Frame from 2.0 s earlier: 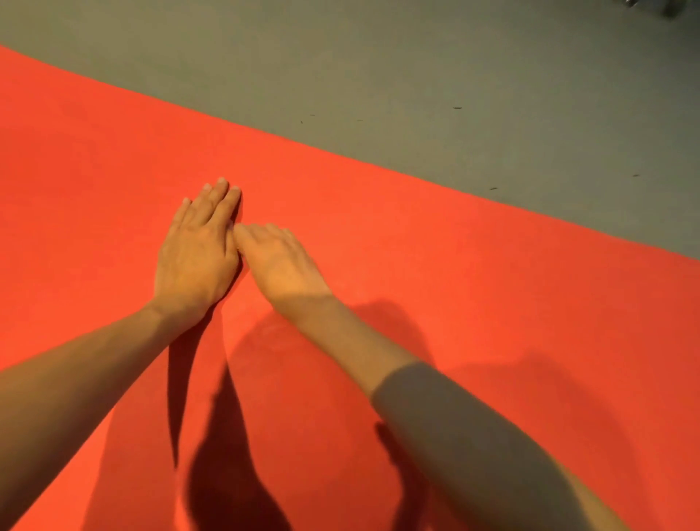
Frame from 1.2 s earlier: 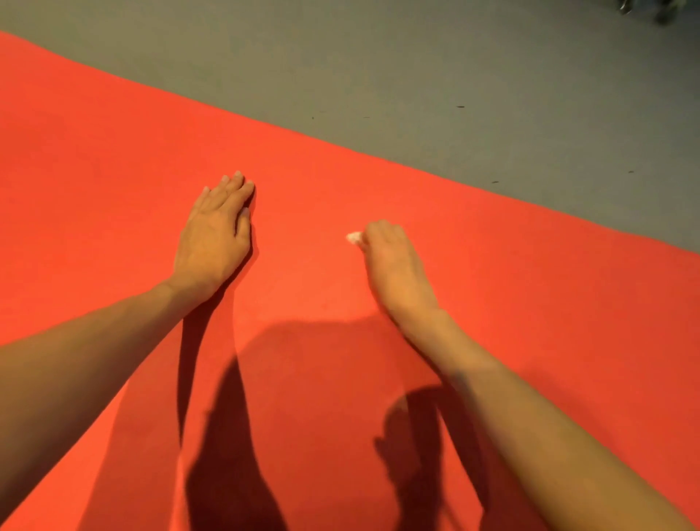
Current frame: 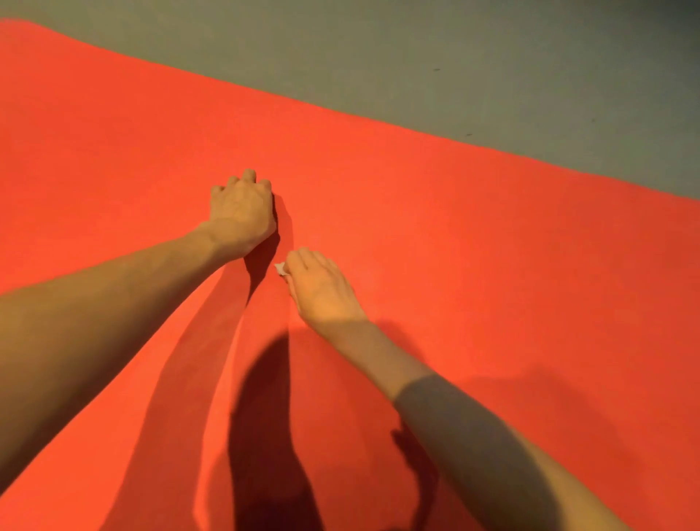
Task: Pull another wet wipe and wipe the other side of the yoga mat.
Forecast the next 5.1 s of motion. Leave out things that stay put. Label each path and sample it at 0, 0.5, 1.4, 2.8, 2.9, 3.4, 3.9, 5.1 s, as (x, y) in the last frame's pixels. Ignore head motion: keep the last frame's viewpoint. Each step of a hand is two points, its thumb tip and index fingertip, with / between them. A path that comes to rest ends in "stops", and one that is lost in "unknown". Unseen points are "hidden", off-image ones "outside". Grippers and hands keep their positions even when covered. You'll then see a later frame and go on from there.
crumpled white wet wipe: (282, 269) (387, 214) (468, 151) (496, 155) (513, 158) (437, 186) (381, 214) (464, 288)
left hand: (257, 202)/(253, 190) (301, 207)/(309, 192) (378, 165)/(379, 152) (388, 142)/(389, 145) (387, 147)/(386, 149) (345, 179)/(358, 156) (338, 202)/(341, 195) (299, 319)/(316, 292)
right hand: (284, 267)/(294, 276) (386, 208)/(395, 210) (468, 151)/(483, 147) (500, 154)/(502, 162) (524, 157)/(524, 161) (439, 195)/(444, 197) (376, 236)/(384, 230) (462, 291)/(481, 280)

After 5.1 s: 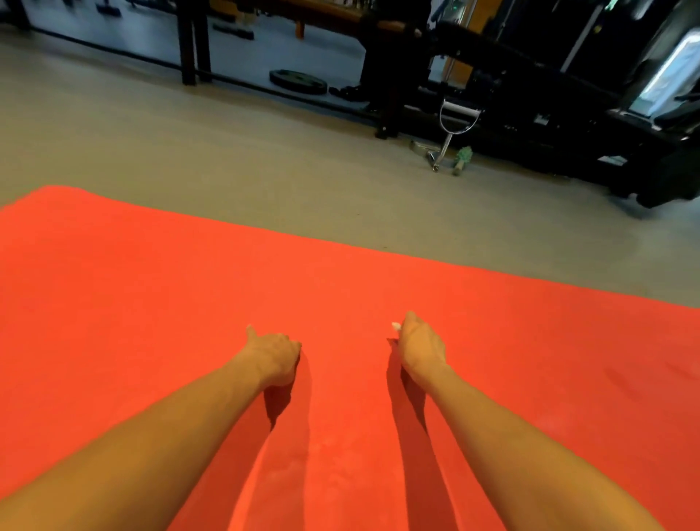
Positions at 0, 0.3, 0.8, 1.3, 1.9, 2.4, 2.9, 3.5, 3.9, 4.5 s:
crumpled white wet wipe: (397, 327) (392, 308) (331, 321) (357, 322) (371, 325) (323, 382) (293, 448) (308, 431) (317, 490) (380, 391)
left hand: (281, 364)/(290, 348) (296, 334)/(303, 308) (308, 317)/(317, 302) (301, 319)/(315, 304) (301, 334)/(310, 331) (297, 357)/(305, 350) (276, 381)/(295, 372) (271, 390)/(291, 375) (294, 382)/(297, 371) (300, 385)/(301, 373)
right hand: (396, 328)/(407, 321) (397, 307)/(402, 308) (333, 321)/(339, 326) (361, 326)/(366, 334) (376, 326)/(380, 332) (323, 382)/(329, 386) (296, 452)/(303, 451) (311, 439)/(326, 441) (325, 483)/(338, 480) (377, 387)/(389, 390)

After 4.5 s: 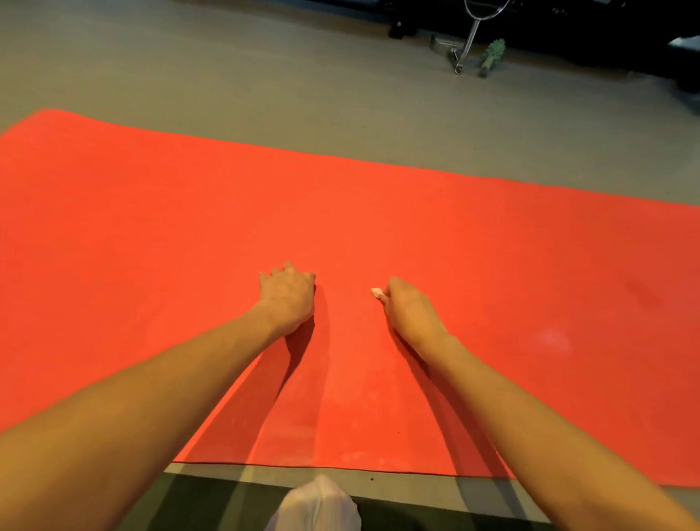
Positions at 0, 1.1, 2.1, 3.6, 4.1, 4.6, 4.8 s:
crumpled white wet wipe: (378, 294) (336, 459) (380, 468) (443, 335) (376, 292) (284, 372) (355, 277)
red yoga mat: (361, 307) (361, 307) (361, 307) (387, 284) (361, 282) (339, 276) (339, 276)
left hand: (300, 288)/(302, 280) (314, 305)/(305, 278) (309, 313)/(310, 298) (355, 397)/(352, 383) (294, 318)/(296, 309) (275, 311)/(277, 307) (272, 312)/(278, 306)
right hand: (374, 290)/(387, 294) (353, 453)/(359, 454) (393, 467)/(400, 464) (438, 338)/(455, 335) (376, 292)/(384, 299) (286, 371)/(303, 374) (356, 273)/(364, 282)

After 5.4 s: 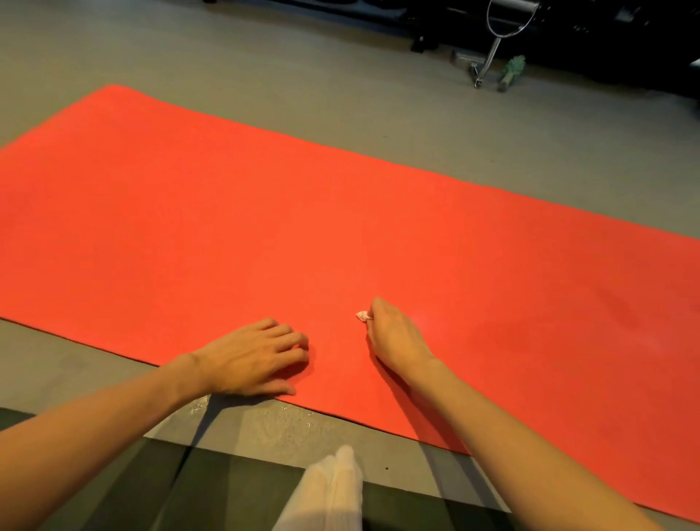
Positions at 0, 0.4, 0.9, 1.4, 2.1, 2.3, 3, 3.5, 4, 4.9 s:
crumpled white wet wipe: (363, 316) (363, 329) (371, 352) (351, 408) (322, 362) (340, 332) (396, 275) (392, 278) (393, 290) (384, 295)
red yoga mat: (361, 279) (363, 283) (370, 299) (379, 301) stops
left hand: (299, 385)/(298, 360) (286, 385)/(287, 374) (301, 404)/(294, 392) (307, 350)/(303, 333) (316, 306)/(315, 305) (311, 307)/(318, 299) (332, 289)/(329, 279) stops
right hand: (372, 314)/(376, 316) (367, 331)/(374, 330) (371, 347)/(383, 351) (355, 407)/(363, 404) (325, 361)/(338, 367) (341, 329)/(356, 336) (397, 275)/(403, 281) (397, 280)/(404, 285) (396, 297)/(398, 298) (388, 299)/(392, 301)

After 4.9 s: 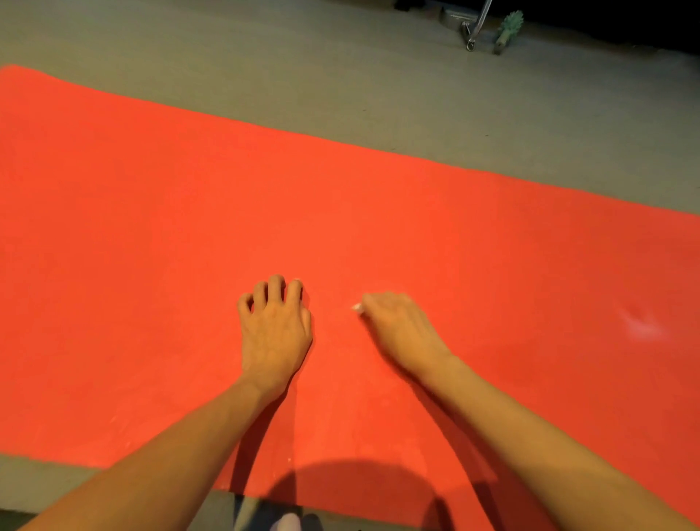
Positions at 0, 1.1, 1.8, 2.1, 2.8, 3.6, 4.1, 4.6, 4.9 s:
crumpled white wet wipe: (359, 308) (345, 299) (414, 294) (369, 396) (423, 351) (384, 433) (391, 405) (394, 400) (376, 459)
left hand: (296, 306)/(292, 293) (286, 307)/(294, 289) (318, 321)/(300, 300) stops
right hand: (363, 312)/(368, 314) (349, 303)/(352, 305) (416, 293)/(423, 304) (374, 400)/(383, 404) (427, 357)/(442, 368) (397, 440)/(395, 442) (399, 411)/(402, 416) (401, 405)/(404, 412) (379, 465)/(389, 470)

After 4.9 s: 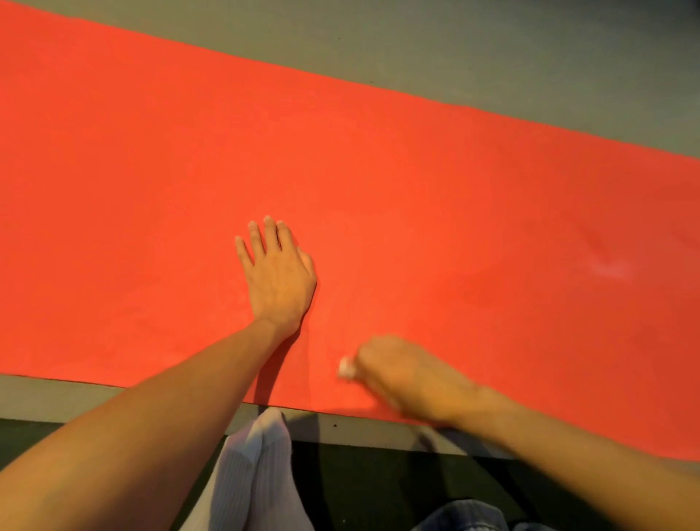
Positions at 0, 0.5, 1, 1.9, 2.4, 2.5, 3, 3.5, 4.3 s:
crumpled white wet wipe: (348, 368) (307, 407) (310, 380) (375, 337) (381, 412) (407, 343) (424, 318) (432, 267) (437, 272)
left hand: (295, 252)/(274, 230) (295, 254)/(274, 233) (294, 251)/(276, 233) (295, 251)/(275, 232) (290, 258)/(287, 240) (298, 262)/(301, 243) (359, 282)/(354, 263) (363, 284)/(356, 268) (433, 274)/(427, 262)
right hand: (351, 373)/(359, 375) (322, 408)/(311, 411) (323, 375)/(324, 384) (377, 335)/(390, 340) (394, 404)/(402, 412) (409, 340)/(424, 349) (426, 315)/(439, 320) (435, 265)/(444, 272) (478, 249)/(482, 233)

